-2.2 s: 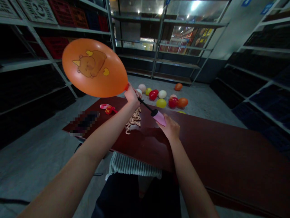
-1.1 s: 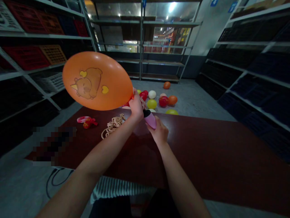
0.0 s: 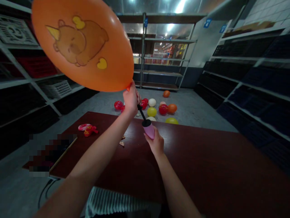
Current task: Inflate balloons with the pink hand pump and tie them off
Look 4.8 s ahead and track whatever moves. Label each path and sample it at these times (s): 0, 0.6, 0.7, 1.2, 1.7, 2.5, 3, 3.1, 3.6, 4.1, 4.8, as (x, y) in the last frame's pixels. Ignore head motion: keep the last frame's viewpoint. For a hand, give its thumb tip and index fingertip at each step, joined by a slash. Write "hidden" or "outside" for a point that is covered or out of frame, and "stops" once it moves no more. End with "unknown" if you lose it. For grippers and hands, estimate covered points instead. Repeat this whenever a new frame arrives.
orange balloon with cartoon print: (84, 42) (92, 87) (80, 92) (14, 85) (114, 45) (55, 83) (1, 25) (36, 32) (118, 78) (52, 88) (46, 50)
pink hand pump: (149, 129) (146, 129) (145, 130) (140, 133) (150, 128) (143, 133) (147, 133) (150, 132) (153, 128) (141, 133) (149, 130)
left hand: (131, 78)/(134, 96) (129, 96)/(134, 112) (121, 96)/(127, 111) (85, 86)/(95, 103) (145, 83)/(146, 99) (102, 90)/(111, 106) (109, 69)/(117, 89) (124, 68)/(130, 87) (149, 94)/(150, 108) (104, 94)/(110, 107) (123, 71)/(128, 88)
right hand: (145, 133)/(151, 127) (144, 135)/(149, 126) (143, 136)/(148, 127) (139, 138)/(143, 129) (146, 132)/(152, 126) (141, 138)/(147, 130) (144, 137)/(151, 129) (146, 135)/(153, 129) (149, 132)/(155, 127) (140, 138)/(146, 130) (146, 134)/(152, 128)

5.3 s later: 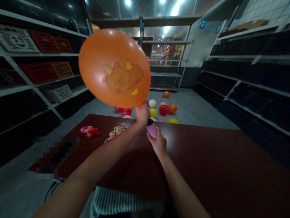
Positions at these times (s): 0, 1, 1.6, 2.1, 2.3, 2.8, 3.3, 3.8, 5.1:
orange balloon with cartoon print: (115, 69) (55, 68) (110, 90) (103, 107) (84, 108) (122, 96) (141, 108) (135, 107) (146, 108)
pink hand pump: (152, 129) (143, 133) (149, 131) (148, 140) (149, 144) (141, 151) stops
left hand: (144, 98)/(146, 111) (105, 89)/(108, 100) (136, 110)/(137, 117) (127, 115)/(130, 124) (120, 111)/(121, 121) (132, 124)/(132, 127) (135, 131)/(133, 134) (136, 132)/(132, 136) (129, 130)/(128, 130)
right hand: (148, 133)/(154, 127) (142, 137)/(147, 129) (147, 135)/(151, 125) (140, 137)/(142, 131) (141, 144)/(142, 139) (135, 134)/(127, 129) (138, 132)/(134, 125) (138, 131)/(136, 132) (140, 125)/(139, 124)

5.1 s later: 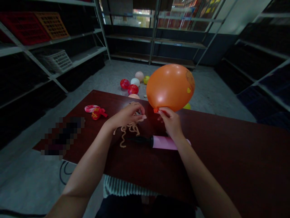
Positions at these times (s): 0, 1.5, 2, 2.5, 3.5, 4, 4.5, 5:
orange balloon with cartoon print: (170, 88) (162, 86) (160, 87) (163, 87) (162, 88) (158, 82) (162, 67) (161, 73)
short piece of beige string: (143, 117) (156, 115) (159, 113) (157, 113) (156, 114) (162, 98) (170, 75) (160, 74)
left hand: (145, 117)/(143, 116) (156, 115)/(157, 111) (151, 113)/(152, 112) (155, 117)/(154, 109) (152, 111)/(152, 112) (172, 104)/(179, 105) (169, 91)/(179, 81) (166, 81)/(166, 83)
right hand: (159, 111)/(157, 110) (156, 114)/(152, 114) (158, 111)/(154, 110) (157, 112)/(154, 113) (158, 112)/(155, 114) (160, 111)/(159, 115) (169, 88)/(166, 84) (164, 85)/(158, 81)

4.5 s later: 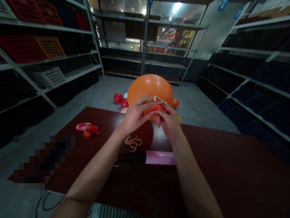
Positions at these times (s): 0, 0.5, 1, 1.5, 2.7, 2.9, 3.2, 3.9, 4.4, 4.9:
orange balloon with cartoon print: (150, 92) (150, 97) (151, 93) (150, 100) (158, 109) (168, 95) (162, 59) (148, 100) (146, 108) (161, 103)
short piece of beige string: (156, 99) (149, 97) (154, 100) (158, 102) (148, 106) (150, 110) (153, 110) (167, 109) (161, 115) (161, 113)
left hand: (157, 111)/(163, 103) (154, 103)/(154, 104) (154, 112)/(156, 110) (159, 117)/(159, 115) (147, 96)/(146, 104) (152, 98)/(152, 104) (159, 100)/(160, 104) (164, 116)/(164, 116) (160, 109)/(158, 114) (158, 114)/(158, 110)
right hand: (157, 108)/(155, 105) (153, 106)/(148, 102) (158, 105)/(150, 103) (159, 105)/(159, 105) (150, 113)/(148, 118) (144, 114)/(144, 120) (147, 113)/(148, 120) (167, 104)/(169, 111) (163, 108)/(166, 115) (162, 109)/(165, 120)

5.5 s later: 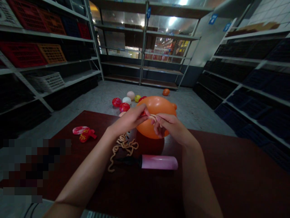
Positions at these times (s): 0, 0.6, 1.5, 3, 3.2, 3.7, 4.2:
orange balloon with cartoon print: (155, 115) (154, 118) (153, 121) (154, 122) (155, 121) (151, 115) (155, 115)
short piece of beige string: (153, 117) (151, 124) (153, 117) (152, 114) (156, 113) (165, 113) (162, 115)
left hand: (148, 116)/(147, 116) (155, 117)/(150, 118) (156, 111)/(152, 111) (150, 103)/(148, 108) (154, 108)/(150, 107) (157, 115)/(161, 109) (157, 116)/(166, 113)
right hand: (155, 116)/(153, 125) (155, 116)/(150, 115) (152, 117)/(148, 118) (149, 115)/(147, 119) (153, 112)/(151, 118) (158, 109)/(158, 116) (155, 112)/(157, 119)

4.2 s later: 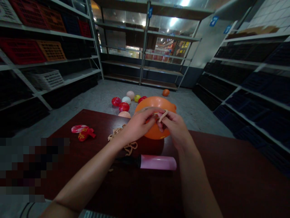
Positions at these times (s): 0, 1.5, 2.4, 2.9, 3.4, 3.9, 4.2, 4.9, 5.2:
orange balloon with cartoon print: (155, 115) (151, 108) (159, 108) (156, 109) (157, 110) (158, 102) (152, 95) (158, 103) (158, 111)
short piece of beige string: (163, 116) (156, 110) (158, 112) (152, 111) (149, 111) (161, 110) (158, 109) (151, 111) (150, 114)
left hand: (157, 116)/(166, 113) (154, 109)/(154, 110) (156, 111)/(159, 111) (151, 106)/(151, 107) (150, 105)/(149, 107) (156, 112)/(163, 109) (156, 111)/(157, 110) (149, 109)/(150, 113) (150, 111)/(148, 118)
right hand: (156, 112)/(158, 119) (154, 113)/(152, 113) (156, 112)/(154, 116) (150, 117)/(148, 115) (146, 117)/(144, 115) (157, 111)/(157, 114) (158, 110)/(155, 113) (154, 114)/(150, 113) (153, 115)/(149, 114)

